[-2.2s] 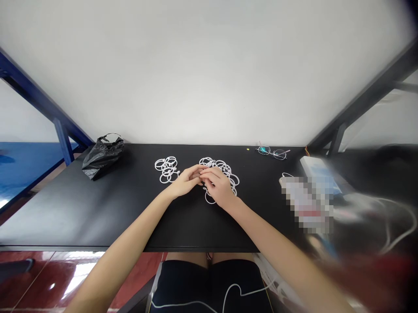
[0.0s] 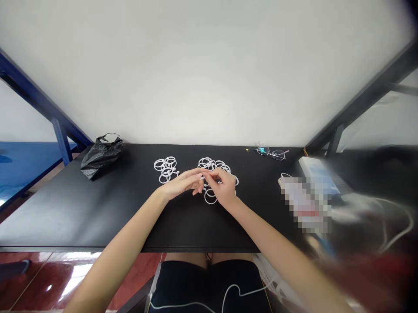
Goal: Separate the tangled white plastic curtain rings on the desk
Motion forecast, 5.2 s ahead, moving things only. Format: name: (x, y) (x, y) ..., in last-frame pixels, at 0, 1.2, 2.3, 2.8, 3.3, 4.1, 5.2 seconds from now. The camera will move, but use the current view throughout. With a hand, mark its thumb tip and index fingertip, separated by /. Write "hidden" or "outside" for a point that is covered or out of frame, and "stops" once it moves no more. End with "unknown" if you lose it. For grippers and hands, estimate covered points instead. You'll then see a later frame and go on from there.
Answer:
white plastic curtain ring: (201, 177) (202, 177) (181, 166) hidden hidden hidden hidden
left hand: (203, 174)/(211, 173) (204, 175)/(204, 184) (189, 168)/(184, 164) (185, 169)/(181, 167) (185, 169)/(182, 167) (185, 169)/(183, 167) (197, 175)/(200, 170)
right hand: (206, 174)/(207, 180) (206, 172)/(212, 184) (195, 193)/(199, 187) (197, 190)/(200, 186) (197, 191)/(199, 187) (198, 190)/(198, 188) (207, 178)/(200, 181)

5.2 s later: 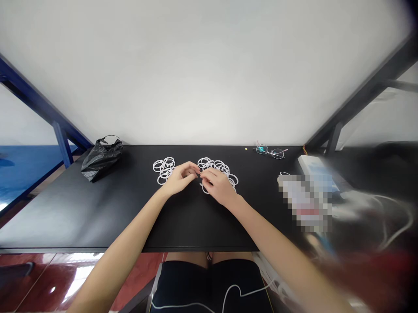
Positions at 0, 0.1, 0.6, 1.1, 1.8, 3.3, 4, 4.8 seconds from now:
white plastic curtain ring: (204, 184) (203, 180) (199, 176) (194, 176) (191, 182) (194, 179) (183, 172) hidden
left hand: (196, 175)/(199, 170) (201, 181)/(206, 171) (202, 178)/(201, 174) (191, 176)/(190, 175) (191, 179)/(193, 177) (196, 172)/(196, 184) (190, 171)/(186, 172) (188, 172)/(185, 171)
right hand: (206, 177)/(199, 181) (206, 175)/(200, 179) (202, 177)/(198, 179) (197, 181)/(196, 168) (197, 182)/(197, 182) (198, 179)/(197, 183) (193, 197)/(196, 193) (200, 187)/(199, 187)

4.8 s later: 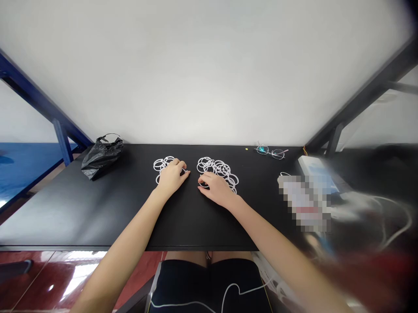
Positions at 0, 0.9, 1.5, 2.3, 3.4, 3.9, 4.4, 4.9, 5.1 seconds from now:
white plastic curtain ring: hidden (205, 178) (197, 169) (193, 176) (198, 170) (197, 170) (189, 168) (187, 171) (187, 171)
left hand: (188, 171)/(186, 170) (193, 166)/(191, 166) (197, 162)/(192, 175) (198, 163)/(188, 174) (202, 170)/(205, 173) (202, 171)/(205, 172) (199, 169)/(194, 167) (193, 174)/(189, 167) (193, 174)/(188, 167)
right hand: (200, 187)/(200, 186) (202, 177)/(199, 181) (203, 176)/(198, 175) (199, 180)/(196, 172) (205, 170)/(205, 172) (205, 170)/(205, 174) (205, 172)/(203, 171) (202, 180)/(200, 176) (204, 179)/(200, 177)

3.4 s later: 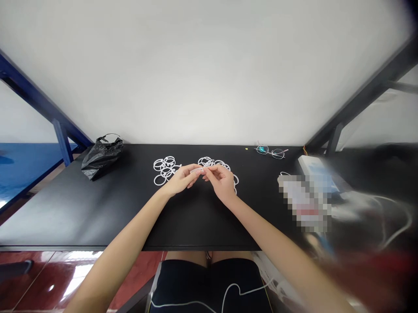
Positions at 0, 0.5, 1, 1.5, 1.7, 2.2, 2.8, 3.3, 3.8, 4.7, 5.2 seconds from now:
white plastic curtain ring: (198, 170) (197, 170) (189, 168) (187, 171) (187, 171) (187, 171) (187, 170) (186, 165) (185, 164) hidden hidden
white plastic curtain ring: hidden hidden hidden hidden hidden hidden (211, 176) (210, 174) (205, 171) (194, 171) (192, 179)
left hand: (202, 170)/(205, 173) (202, 171)/(205, 172) (199, 169)/(194, 167) (193, 174)/(189, 167) (193, 174)/(188, 167) (192, 173)/(188, 166) (191, 172)/(191, 168) (189, 170)/(187, 166) (201, 171)/(202, 168) (194, 160)/(190, 171) (192, 169)/(195, 175)
right hand: (205, 170)/(205, 172) (205, 170)/(205, 174) (205, 172)/(203, 171) (203, 180)/(200, 176) (204, 179)/(200, 177) (206, 178)/(203, 181) (208, 173)/(204, 176) (208, 173)/(204, 175) (207, 173)/(203, 173) (203, 174)/(200, 173) (194, 182)/(193, 181)

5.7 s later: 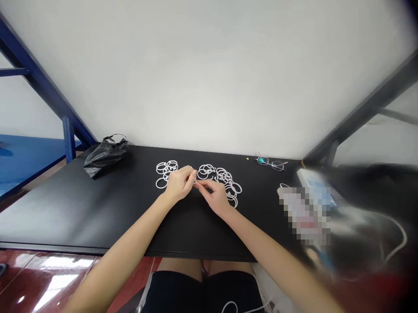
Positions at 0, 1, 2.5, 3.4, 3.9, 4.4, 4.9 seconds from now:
white plastic curtain ring: (195, 181) (177, 169) hidden hidden hidden hidden hidden
white plastic curtain ring: hidden hidden (199, 175) (195, 180) (177, 170) hidden hidden
left hand: (194, 171)/(195, 179) (184, 165)/(184, 165) (198, 167)/(200, 168) (191, 164)/(194, 178) (182, 167)/(177, 169) (198, 181)/(197, 180) (203, 179)/(201, 182)
right hand: (197, 185)/(193, 184) (203, 187)/(197, 183) (205, 181)/(199, 177) (199, 181)/(200, 181) (220, 166)/(217, 172) (206, 181)/(202, 177) (208, 177)/(204, 173)

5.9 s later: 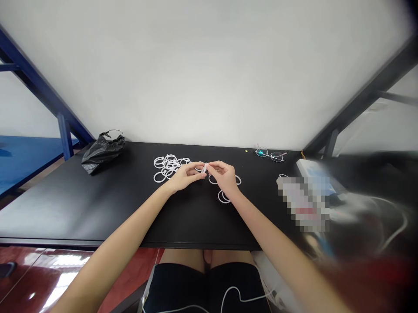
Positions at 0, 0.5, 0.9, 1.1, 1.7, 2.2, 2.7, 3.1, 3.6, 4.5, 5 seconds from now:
white plastic curtain ring: (204, 169) (204, 170) (204, 170) (204, 169) (181, 164) hidden hidden hidden hidden hidden hidden
white plastic curtain ring: hidden hidden hidden hidden (200, 169) (201, 171) (201, 173) (196, 170) (198, 173) (186, 167) hidden
left hand: (205, 175)/(207, 166) (204, 176)/(207, 166) (204, 176)/(208, 167) (205, 174)/(206, 165) (186, 166)/(184, 162) (200, 167)/(202, 165) (198, 165)/(192, 177) (192, 158)/(190, 177) (200, 165)/(198, 176) (197, 167)/(187, 166) (194, 172)/(186, 166)
right hand: (206, 166)/(207, 166) (207, 167)/(206, 169) (207, 167)/(206, 170) (208, 166)/(207, 167) (200, 179)/(197, 173) (202, 175)/(201, 179) (197, 177)/(197, 172) (199, 172)/(200, 170) (201, 171)/(201, 173) (208, 175)/(208, 173) (208, 176)/(208, 175)

